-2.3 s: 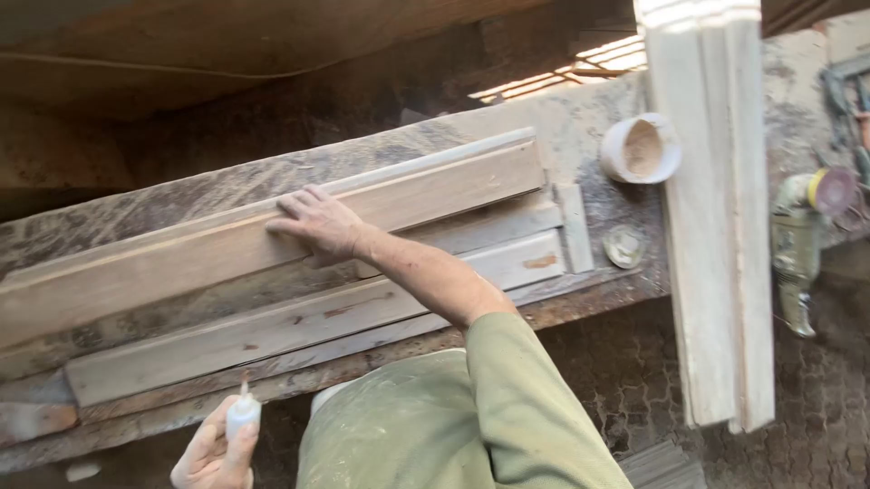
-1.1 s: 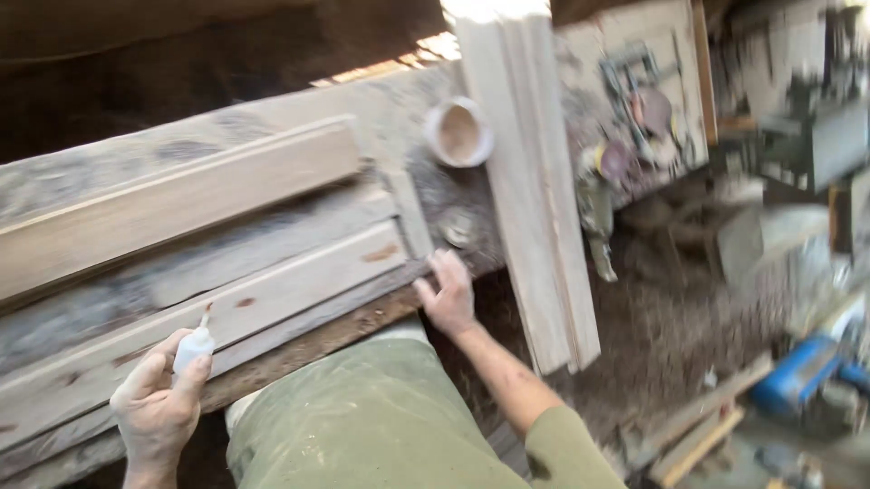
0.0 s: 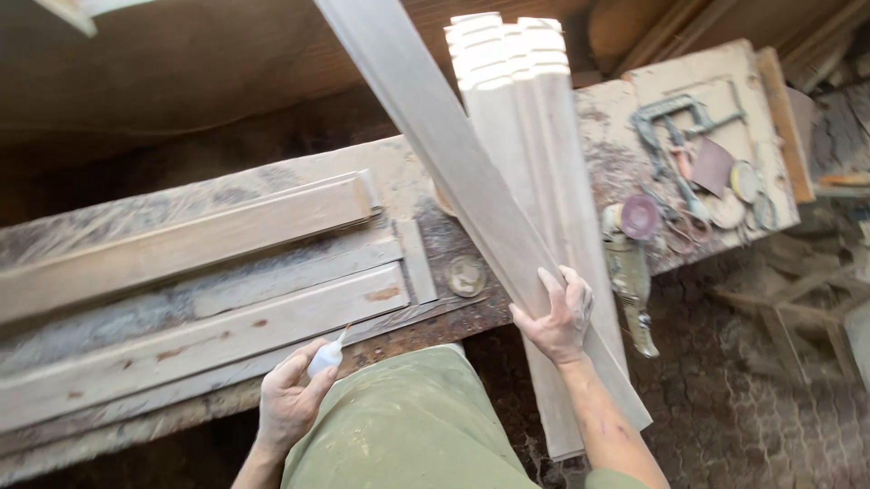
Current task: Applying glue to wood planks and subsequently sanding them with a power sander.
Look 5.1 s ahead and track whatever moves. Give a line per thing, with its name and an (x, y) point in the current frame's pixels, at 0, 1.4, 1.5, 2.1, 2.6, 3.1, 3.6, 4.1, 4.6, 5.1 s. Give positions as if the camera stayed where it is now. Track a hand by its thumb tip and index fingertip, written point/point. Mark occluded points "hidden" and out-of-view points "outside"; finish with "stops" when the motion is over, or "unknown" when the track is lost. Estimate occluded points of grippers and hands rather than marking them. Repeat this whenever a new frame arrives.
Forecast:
small white glue bottle: (326, 359) (129, 359) (179, 326) (338, 242) (341, 241) (326, 244) (268, 217) (244, 200) (233, 176) (242, 179)
pale plank with a flaw at one end: (462, 170) (172, 258) stops
round hand sanding pad: (466, 276) (466, 276) (466, 276) (466, 276) (466, 276) (466, 276) (466, 276) (466, 276) (457, 280) (349, 239)
left hand: (333, 375)/(329, 347) (133, 370)/(128, 343) (190, 331)/(181, 322) (350, 244)/(337, 251) (352, 243)/(339, 251) (336, 245)/(321, 256) (282, 218)/(273, 221) (254, 200)/(248, 202) (243, 172)/(236, 193) (252, 175)/(247, 187)
right hand: (514, 308)/(542, 272) (207, 325)/(195, 285) (255, 339)/(252, 307) (457, 273)/(465, 251) (450, 269)/(458, 247) (461, 198)/(462, 188) (455, 190)/(456, 192) (357, 231)/(349, 213) (435, 299)/(438, 263) (341, 234)/(326, 225)

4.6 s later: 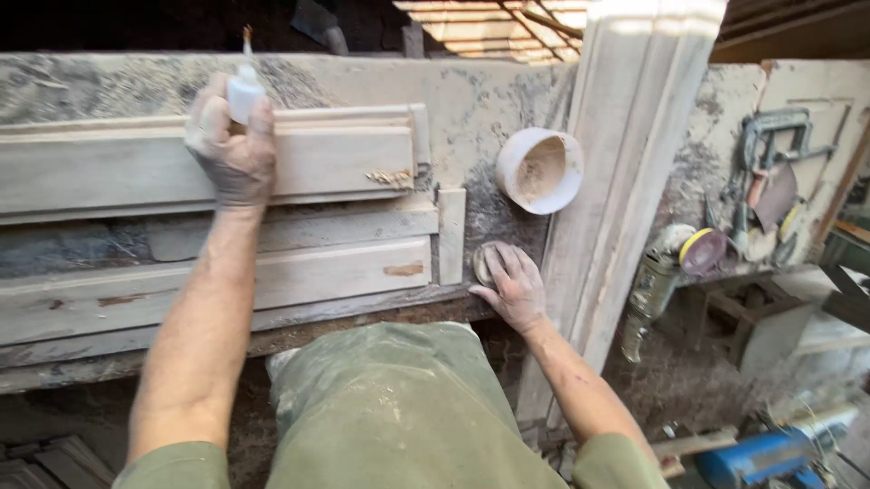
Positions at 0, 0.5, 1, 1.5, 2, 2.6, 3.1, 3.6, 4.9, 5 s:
small white glue bottle: (245, 94) (253, 90) (251, 87) (257, 90) (266, 94) (289, 117) (382, 206) (387, 204) (479, 257) (499, 247)
round hand sanding pad: (495, 264) (388, 199) (376, 193) (394, 204) (423, 179) (355, 187) (535, 233) stops
left hand: (263, 91)/(247, 122) (271, 90)/(258, 103) (270, 88)/(255, 98) (279, 91)/(259, 108) (287, 93)/(268, 101) (306, 120)/(285, 138) (402, 212)/(375, 217) (403, 213)/(380, 218) (448, 302)/(443, 285) (405, 281)/(400, 276)
right hand: (472, 288)/(487, 251) (385, 199)/(367, 184) (373, 195)/(357, 177) (394, 207)/(374, 186) (414, 183)/(403, 158) (350, 192)/(333, 165) (511, 245)/(515, 215) (510, 242)/(517, 214) (465, 266)/(486, 242) (481, 252)/(506, 232)

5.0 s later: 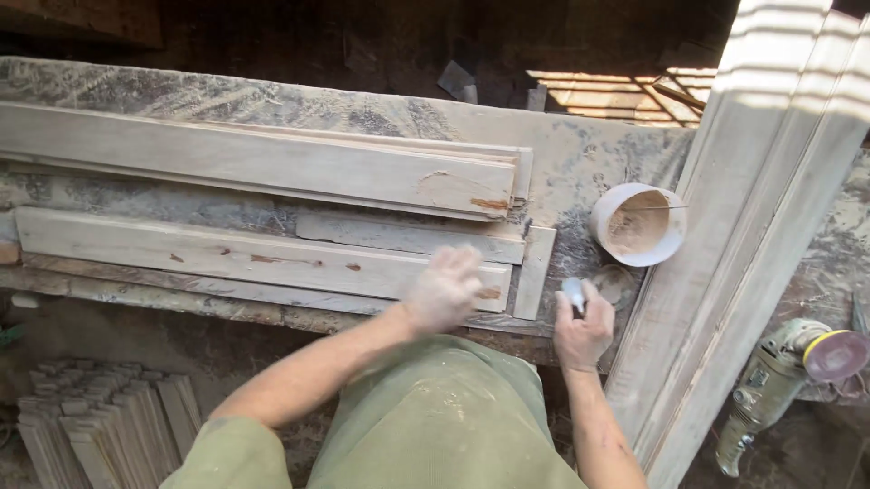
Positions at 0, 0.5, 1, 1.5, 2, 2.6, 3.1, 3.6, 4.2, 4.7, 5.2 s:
power sander with yellow-rimmed disc: (769, 387) (769, 387) (769, 387) (769, 387) (769, 387) (776, 418) outside outside (268, 368) (320, 481) (365, 455)
left hand: (474, 297)/(470, 290) (357, 190)/(344, 135) (395, 299)/(375, 290) (447, 364)/(437, 333) (453, 362)/(437, 336) (409, 390)/(396, 379) (391, 407)/(390, 383) outside (279, 442)/(276, 399) unknown
right hand: (554, 294)/(584, 280) (559, 329)/(602, 325) (551, 424)/(592, 434) (583, 404)/(644, 416) (669, 387)/(726, 398) (744, 418)/(779, 430) outside outside (213, 425)/(225, 393) outside/(336, 453) outside

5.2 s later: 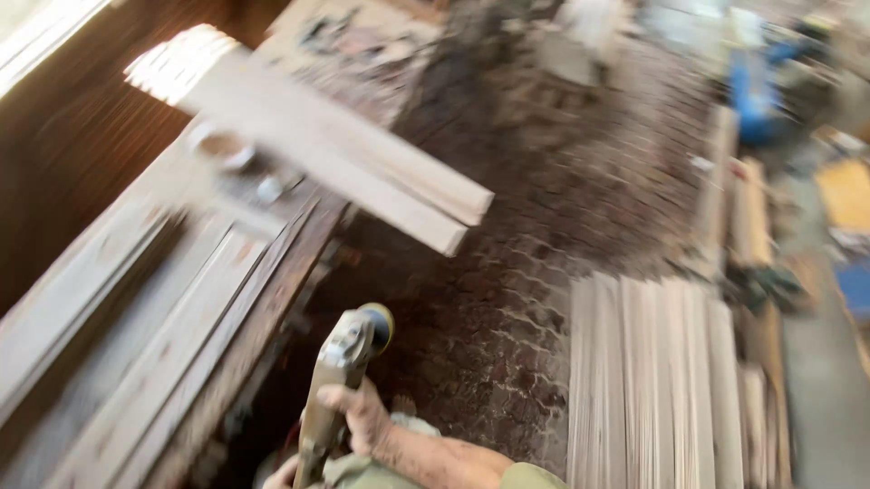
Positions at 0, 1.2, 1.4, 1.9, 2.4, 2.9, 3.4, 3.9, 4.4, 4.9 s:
power sander with yellow-rimmed disc: (333, 387) (156, 399) (222, 307) (240, 275) (250, 255) (244, 263) (243, 262) (109, 479) outside (214, 286)
left hand: outside/(322, 461) (175, 417)/(199, 414) (239, 326)/(248, 337) (258, 299)/(268, 308) (264, 282)/(273, 292) (262, 294)/(269, 299) (260, 288)/(266, 298) outside outside (207, 295)/(232, 315)
right hand: (327, 397)/(316, 387) (153, 421)/(167, 411) (214, 325)/(218, 319) (236, 295)/(237, 289) (247, 275)/(249, 271) (241, 283)/(244, 277) (245, 283)/(247, 285) outside outside (235, 282)/(231, 294)

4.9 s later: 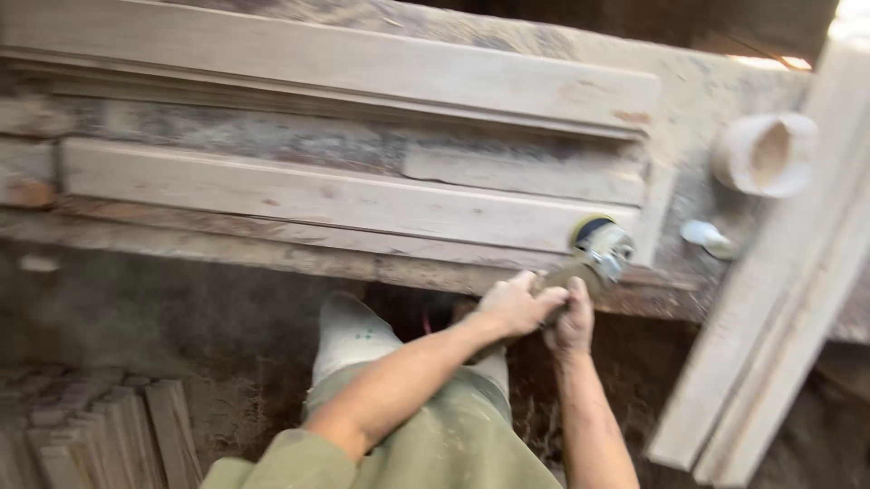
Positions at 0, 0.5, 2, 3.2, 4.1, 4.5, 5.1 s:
power sander with yellow-rimmed disc: (571, 278) (250, 247) (420, 263) (106, 277) (93, 248) (91, 240) (178, 260)
left hand: (563, 293)/(534, 293) (225, 265)/(247, 271) (406, 274)/(400, 273) (125, 333)/(137, 328) (74, 261)/(116, 263) (65, 256)/(112, 261) (164, 279)/(192, 281)
right hand: (574, 277)/(558, 279) (246, 253)/(252, 250) (422, 278)/(423, 262) (60, 303)/(93, 271) (63, 256)/(82, 239) (61, 252)/(82, 240) (142, 264)/(175, 251)

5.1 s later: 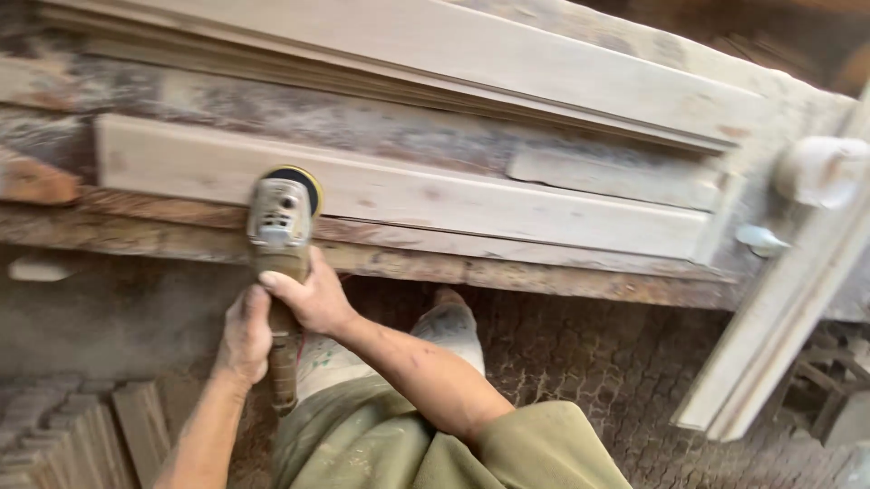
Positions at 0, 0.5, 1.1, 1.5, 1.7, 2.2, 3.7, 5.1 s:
power sander with yellow-rimmed disc: (280, 265) (666, 289) (392, 274) (191, 265) (288, 263) (147, 264) (264, 354) (366, 463)
pale plank with brown knots: (408, 194) (408, 194) (408, 194) (408, 194) (408, 194) (408, 194) (408, 194) (530, 168)
left hand: (270, 289)/(284, 287) (677, 289)/(646, 286) (387, 301)/(383, 296) (191, 284)/(214, 290) (264, 282)/(279, 289) (139, 294)/(170, 293) (289, 391)/(275, 342) (402, 470)/(364, 467)
right hand: (254, 274)/(275, 254) (678, 289)/(658, 289) (384, 281)/(379, 278) (166, 274)/(175, 259) (275, 271)/(272, 271) (95, 284)/(132, 260) (302, 400)/(295, 338) (559, 134)/(552, 141)

